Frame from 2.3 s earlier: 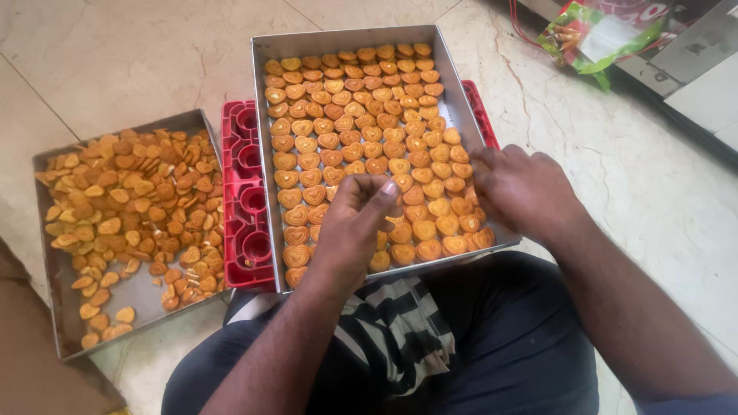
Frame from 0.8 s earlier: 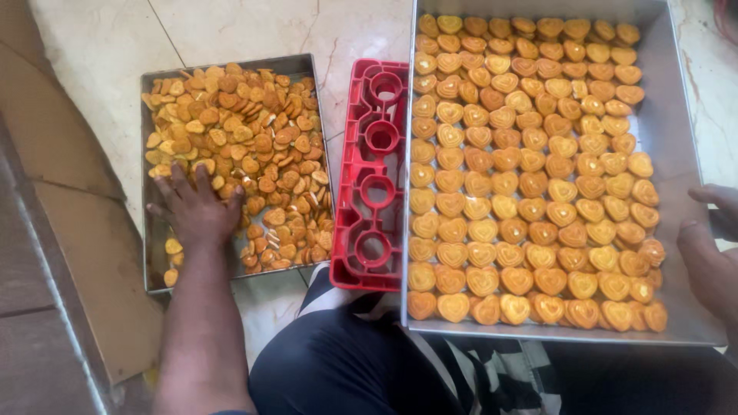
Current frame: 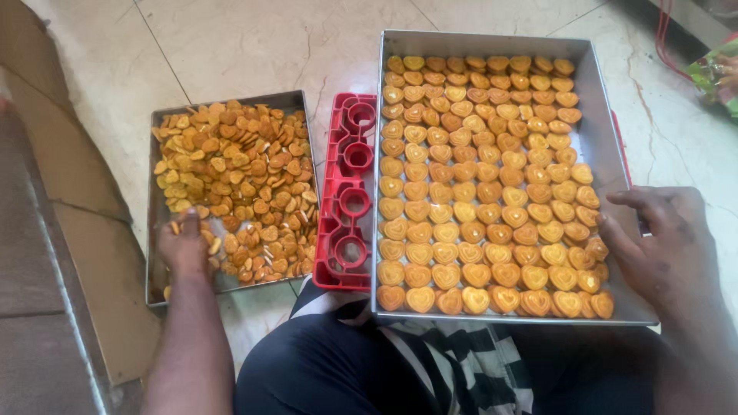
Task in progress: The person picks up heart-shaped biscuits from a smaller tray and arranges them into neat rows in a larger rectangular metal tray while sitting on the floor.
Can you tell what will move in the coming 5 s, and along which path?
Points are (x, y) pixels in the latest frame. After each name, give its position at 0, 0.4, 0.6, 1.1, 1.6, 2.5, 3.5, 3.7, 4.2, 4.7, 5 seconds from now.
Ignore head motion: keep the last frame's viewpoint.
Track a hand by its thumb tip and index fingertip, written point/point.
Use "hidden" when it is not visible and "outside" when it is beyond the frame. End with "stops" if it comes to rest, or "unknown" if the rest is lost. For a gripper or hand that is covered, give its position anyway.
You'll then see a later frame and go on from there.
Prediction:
handful of heart-shaped biscuits: (198, 231) (195, 224) (215, 175) (518, 227) (517, 244) (499, 237) (503, 239) (503, 238) (487, 224) (369, 177) (334, 179)
heart-shaped biscuit: hidden hidden hidden (545, 202) (549, 235) (638, 223) (591, 283) (590, 284) hidden hidden hidden
heart-shaped biscuit: hidden hidden hidden hidden hidden hidden hidden hidden (498, 219) (389, 189) (396, 221)
left hand: (194, 209)/(190, 217) (181, 200)/(181, 203) (203, 153)/(204, 158) (515, 183)/(528, 176) (521, 199)/(533, 208) (475, 180)/(517, 203) (499, 193)/(522, 205) (495, 188)/(526, 204) (482, 184)/(492, 192) (368, 155)/(377, 164) (293, 141)/(333, 147)
right hand: (602, 221)/(618, 203) (605, 223)/(619, 203) (605, 222)/(624, 202) (550, 253)/(570, 206) (557, 252)/(560, 227) (657, 228)/(655, 207) (606, 280)/(593, 272) (607, 282)/(595, 275) (545, 256)/(555, 222) (395, 197)/(393, 167) (405, 221)/(402, 205)

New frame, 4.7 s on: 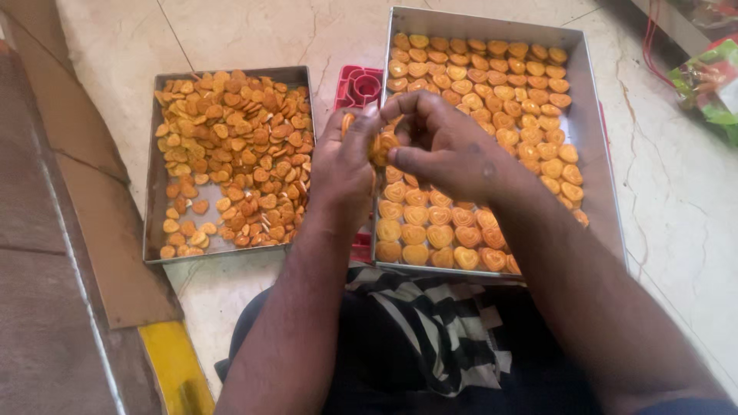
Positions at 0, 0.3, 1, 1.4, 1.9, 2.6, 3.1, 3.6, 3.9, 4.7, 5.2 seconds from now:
handful of heart-shaped biscuits: (367, 138) (332, 142) (342, 146) (342, 146) (347, 142) (377, 135) (370, 155) (368, 154) (370, 152) (409, 161) hidden
heart-shaped biscuit: (385, 148) (390, 186) hidden hidden hidden hidden hidden hidden hidden hidden hidden
heart-shaped biscuit: hidden hidden hidden hidden (348, 134) (400, 146) (429, 199) (406, 211) (406, 212) hidden hidden
heart-shaped biscuit: hidden hidden hidden hidden hidden hidden hidden hidden hidden (418, 156) (449, 160)
left hand: (367, 115)/(375, 125) (295, 101)/(334, 109) (301, 107)/(346, 112) (302, 105)/(347, 111) (298, 103)/(356, 114) (382, 114)/(386, 130) (360, 103)/(369, 129) (360, 104)/(367, 132) (356, 101)/(370, 127) (420, 152)/(413, 140) (411, 145)/(412, 149)
right hand: (391, 154)/(390, 128) (399, 184)/(397, 171) (398, 211)/(393, 199) (398, 211)/(394, 197) (391, 185)/(390, 165) (398, 159)/(406, 141) (421, 199)/(420, 190) (415, 210)/(416, 205) (416, 212)/(417, 209) (420, 188)/(430, 151) (460, 160)/(457, 154)

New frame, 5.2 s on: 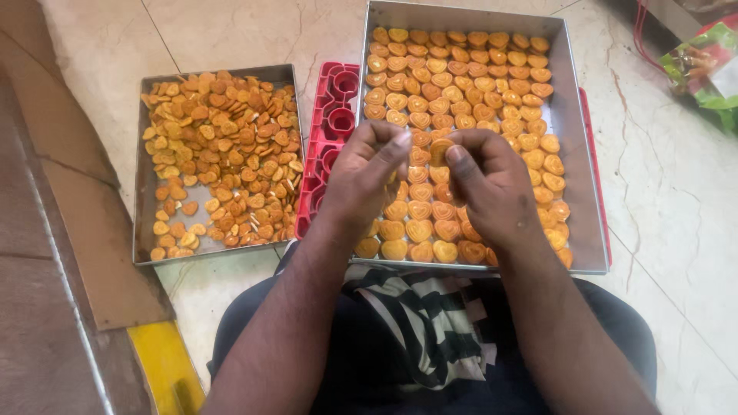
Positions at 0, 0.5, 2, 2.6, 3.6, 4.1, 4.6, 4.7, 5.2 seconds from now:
handful of heart-shaped biscuits: hidden hidden (380, 175) (402, 184) (396, 177) (392, 181) (395, 184) (398, 185) (404, 184)
heart-shaped biscuit: (441, 151) (433, 177) hidden hidden hidden hidden hidden hidden hidden
heart-shaped biscuit: hidden hidden hidden (408, 197) (450, 206) (447, 191) hidden hidden hidden
heart-shaped biscuit: hidden hidden hidden hidden hidden hidden (400, 207) (402, 207) (453, 177)
left hand: (400, 136)/(403, 141) (404, 130)/(401, 138) (327, 121)/(380, 134) (372, 127)/(403, 145) (397, 136)/(398, 150) (373, 126)/(401, 149) (354, 129)/(394, 146) (373, 130)/(398, 149) (402, 145)/(402, 151)
right hand: (451, 151)/(448, 146) (439, 181)/(444, 167) (396, 229)/(403, 189) (415, 210)/(414, 181) (456, 199)/(455, 191) (453, 202)/(453, 195) (407, 237)/(412, 199) (409, 236)/(411, 202) (471, 187)/(472, 181)

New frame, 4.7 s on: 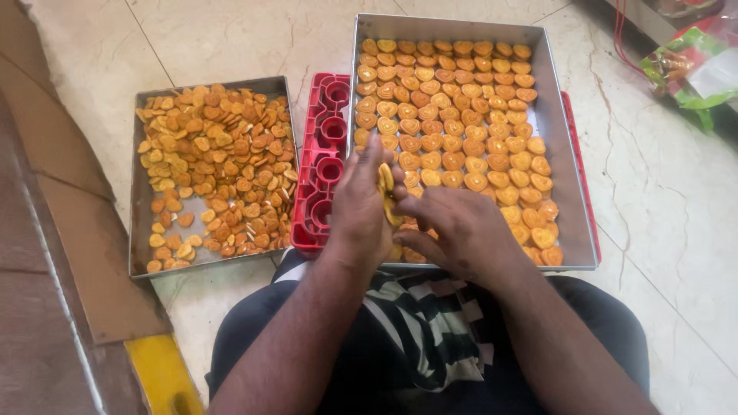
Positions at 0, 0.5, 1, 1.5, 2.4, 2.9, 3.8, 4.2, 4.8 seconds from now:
handful of heart-shaped biscuits: (387, 190) (393, 190) (398, 199) (396, 198) (399, 192) (398, 189) (402, 193) (399, 192) (418, 193)
heart-shaped biscuit: (392, 212) (439, 181) (476, 197) (462, 208) hidden hidden hidden hidden hidden
heart-shaped biscuit: hidden hidden hidden hidden (405, 205) (481, 176) (483, 209) (482, 209) hidden
left hand: (361, 139)/(386, 156) (389, 152)/(390, 158) (401, 156)/(397, 165) (402, 155)/(397, 165) (363, 146)/(399, 162) (366, 145)/(401, 158) (401, 152)/(407, 166) (394, 151)/(402, 162) (390, 150)/(409, 157)
right hand: (399, 240)/(400, 207) (456, 190)/(457, 185) (486, 188)/(485, 184) (471, 200)/(473, 193) (413, 230)/(421, 204) (469, 192)/(485, 180) (494, 208)/(489, 201) (493, 211)/(486, 204) (445, 205)/(452, 181)

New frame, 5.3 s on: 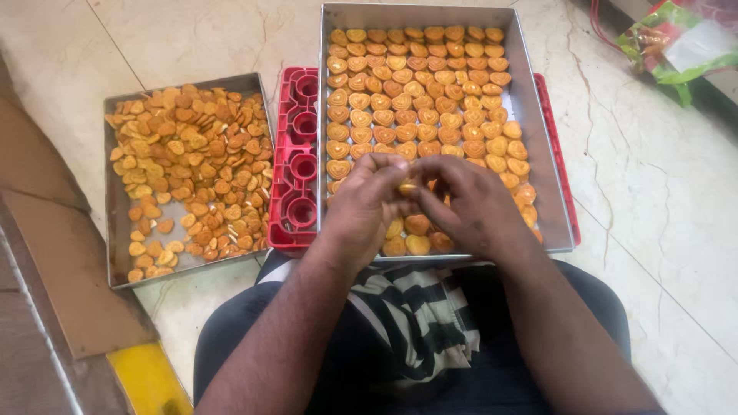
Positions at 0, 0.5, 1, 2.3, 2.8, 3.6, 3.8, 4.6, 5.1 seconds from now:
heart-shaped biscuit: (408, 188) (430, 182) (445, 198) hidden hidden hidden hidden hidden hidden
left hand: (396, 158)/(399, 159) (419, 178)/(413, 174) (438, 195)/(428, 186) (391, 155)/(393, 157) (411, 176)/(425, 160) (427, 174)/(426, 173) (426, 174)/(426, 174) (151, 166)/(150, 184) (214, 194)/(165, 184)
right hand: (418, 190)/(416, 173) (433, 192)/(427, 170) (452, 200)/(447, 183) (484, 188)/(488, 176) (426, 193)/(442, 180) (528, 197)/(521, 197) (526, 200)/(519, 194) (518, 145)/(541, 119) (557, 137)/(574, 114)

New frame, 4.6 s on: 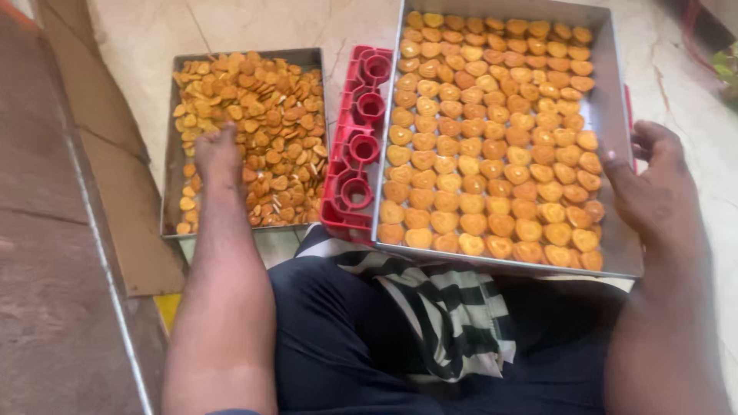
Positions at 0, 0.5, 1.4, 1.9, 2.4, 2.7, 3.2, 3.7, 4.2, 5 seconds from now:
handful of heart-shaped biscuits: hidden hidden hidden hidden (263, 150) (261, 138) (344, 73) (384, 78) (387, 81) (384, 86)
heart-shaped biscuit: hidden hidden hidden hidden hidden hidden hidden (403, 97) (402, 101) (421, 73)
left hand: (225, 118)/(221, 135) (274, 155)/(230, 138) (269, 160)/(246, 146) (329, 189)/(309, 152) (276, 150)/(257, 146) (273, 125)/(250, 133) (326, 31)/(328, 37) (357, 34)/(384, 42) (359, 39)/(375, 45) (358, 43)/(365, 55)
right hand: (612, 152)/(645, 128) (654, 150)/(679, 127) (630, 150)/(662, 128) (631, 150)/(664, 131) (629, 154)/(663, 130) (621, 156)/(660, 126) (607, 153)/(669, 103) (414, 114)/(411, 81) (409, 112)/(418, 93) (436, 68)/(435, 73)

